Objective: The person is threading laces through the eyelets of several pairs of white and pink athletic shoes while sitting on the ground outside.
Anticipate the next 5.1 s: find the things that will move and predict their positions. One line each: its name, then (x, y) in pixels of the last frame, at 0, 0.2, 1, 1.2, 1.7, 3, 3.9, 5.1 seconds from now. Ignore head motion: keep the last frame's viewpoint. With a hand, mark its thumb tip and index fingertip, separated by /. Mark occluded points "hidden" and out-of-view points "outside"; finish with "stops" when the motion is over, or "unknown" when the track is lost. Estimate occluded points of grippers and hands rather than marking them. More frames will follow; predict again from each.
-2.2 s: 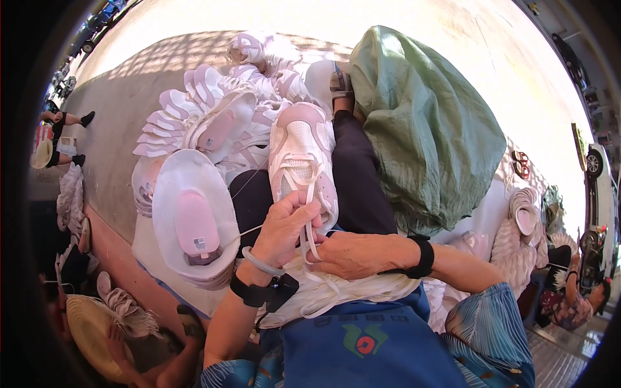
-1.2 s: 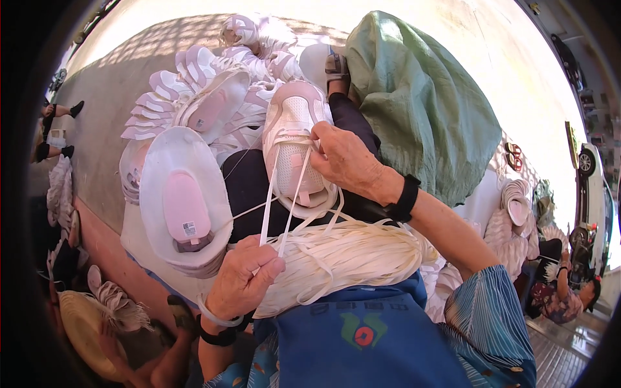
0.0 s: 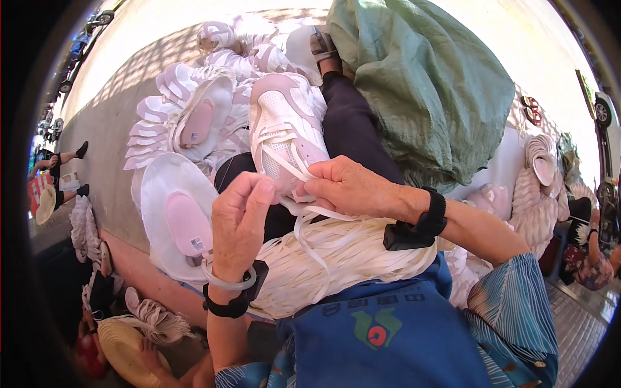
white flat shoelace: (296, 173) (287, 177) (317, 168) (303, 183) (287, 162) (282, 172) (291, 180) (288, 187)
left hand: (285, 195)/(285, 189) (261, 149)/(257, 141) (262, 143)/(264, 148) (265, 160)/(268, 172) (283, 164)/(290, 169) (274, 185)/(276, 206) (284, 199)/(292, 210) (279, 217)/(294, 231)
right hand: (303, 188)/(306, 200) (295, 199)/(311, 211) (341, 181)/(341, 196) (317, 211)/(328, 215) (301, 195)/(307, 179) (303, 162)/(299, 140) (311, 160)/(316, 147) (307, 164)/(289, 134)

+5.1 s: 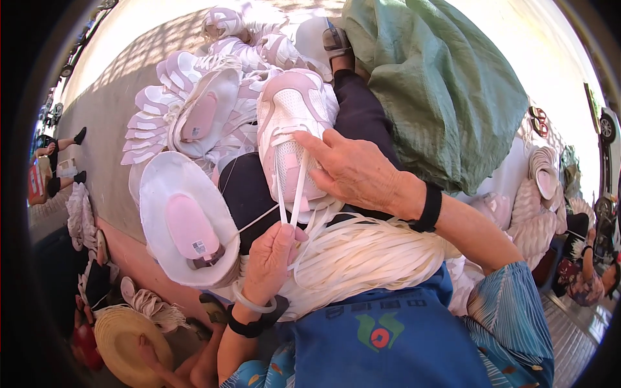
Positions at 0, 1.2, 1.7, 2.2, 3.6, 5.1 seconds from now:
white flat shoelace: (298, 194) (300, 197) (302, 188) (309, 163) (325, 203) (281, 162)
left hand: (288, 226)/(303, 239) (323, 259)/(331, 266) (288, 180)/(314, 177) (237, 203)/(256, 211) (349, 282)/(387, 268) (233, 182)/(238, 170)
right hand: (320, 172)/(303, 139) (309, 218)/(315, 226) (302, 246)/(317, 247) (338, 184)/(329, 192) (302, 205)/(296, 160) (326, 159)/(326, 143)

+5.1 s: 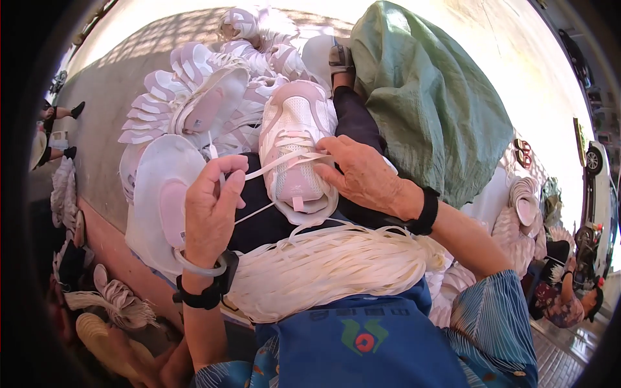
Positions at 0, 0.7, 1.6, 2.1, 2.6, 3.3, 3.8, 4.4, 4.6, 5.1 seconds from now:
white flat shoelace: (281, 161) (288, 156) (298, 152) (298, 153) (296, 152) (297, 151) (298, 152) (304, 149) (300, 147) (285, 144)
left hand: (233, 173)/(238, 163) (255, 163)/(251, 163) (252, 180)/(256, 179) (252, 169)/(250, 171) (257, 159)/(257, 160) (263, 155)/(259, 154) (273, 173)/(263, 149) (263, 171)/(265, 146) (267, 169)/(268, 146) (276, 181)/(268, 151)
right hand: (324, 164)/(325, 150) (323, 152)/(326, 170) (363, 191)/(360, 180) (349, 171)/(350, 170) (335, 159)/(335, 157) (328, 153)/(331, 153) (318, 158)/(323, 152) (330, 174)/(326, 161) (331, 170)/(322, 152) (317, 166)/(320, 159)

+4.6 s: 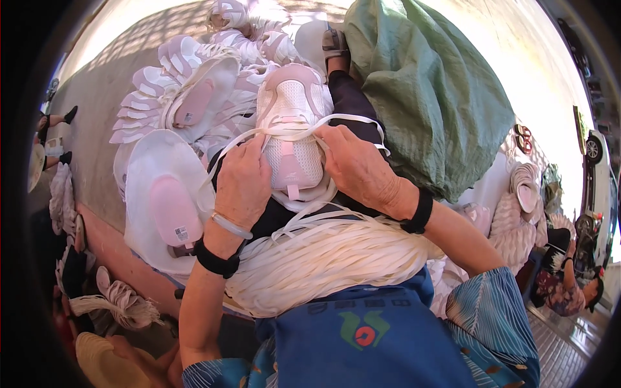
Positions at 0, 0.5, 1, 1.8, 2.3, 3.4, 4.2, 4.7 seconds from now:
white and pink sneaker upper: (293, 136) (289, 135) (283, 132) (286, 122) (288, 135) (291, 136) stops
white flat shoelace: (296, 134) (280, 132) (288, 133) (261, 133) (293, 137) stops
left hand: (262, 159)/(262, 134) (272, 170)/(262, 139) (268, 166)/(262, 138) (263, 161)/(262, 142) (286, 214)/(297, 202) (266, 158)/(267, 149) (260, 158)/(259, 154) (262, 157)/(258, 155)
right hand: (329, 157)/(318, 138) (314, 154)/(317, 145) (290, 213)/(292, 207) (274, 149)/(282, 146) (312, 246)/(318, 241) (329, 157)/(326, 152) stops

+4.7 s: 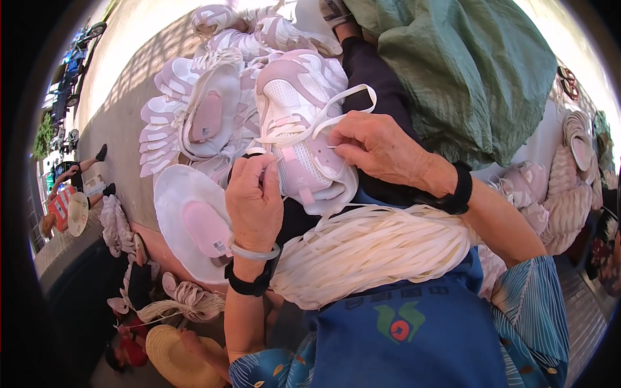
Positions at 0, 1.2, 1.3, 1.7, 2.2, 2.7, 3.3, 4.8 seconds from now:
white and pink sneaker upper: (301, 131) (303, 127) (303, 127) (301, 127) (302, 126) (299, 127) (290, 127) (280, 148)
white flat shoelace: (306, 134) (307, 133) (308, 133) (307, 133) (309, 132) (307, 133) (292, 134) (310, 165)
left hand: (274, 164)/(271, 161) (273, 165)/(274, 160) (274, 165)/(275, 162) (277, 163)/(276, 155) (276, 164)/(276, 158) (281, 159)/(281, 154) (284, 157)/(282, 151) (421, 267)/(423, 256)
right hand: (342, 149)/(339, 142) (340, 150)/(338, 144) (340, 150)/(338, 144) (341, 150)/(337, 143) (341, 149)/(337, 143) (342, 149)/(339, 143) (313, 154)/(315, 147) (332, 140)/(345, 131)

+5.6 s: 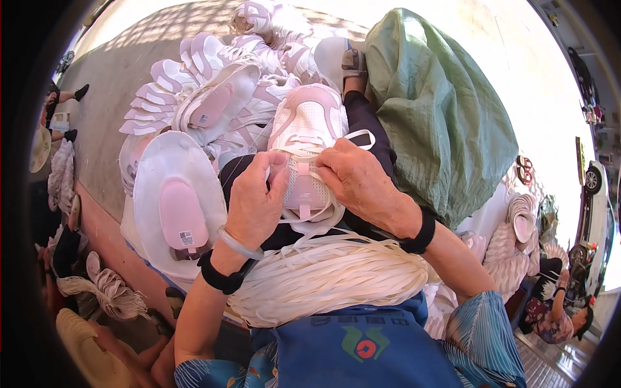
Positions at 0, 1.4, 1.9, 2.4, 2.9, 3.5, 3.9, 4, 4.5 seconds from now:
white flat shoelace: (306, 155) (301, 155) (302, 155) (298, 154) (300, 151) (290, 166) (293, 169) (307, 171) (310, 172)
left hand: (285, 167)/(283, 161) (286, 168)/(290, 160) (286, 168)/(290, 159) (287, 168)/(289, 161) (285, 168)/(284, 162) (172, 163)/(179, 177) (58, 213)/(56, 204) (61, 228)/(59, 223) (73, 226)/(76, 209)
right hand: (323, 171)/(322, 166) (319, 168)/(316, 168) (313, 168)/(313, 164) (312, 166)/(308, 161) (315, 175)/(314, 166) (277, 244)/(291, 239) (388, 206)/(396, 216) (434, 168)/(433, 191) (381, 155)/(386, 160)

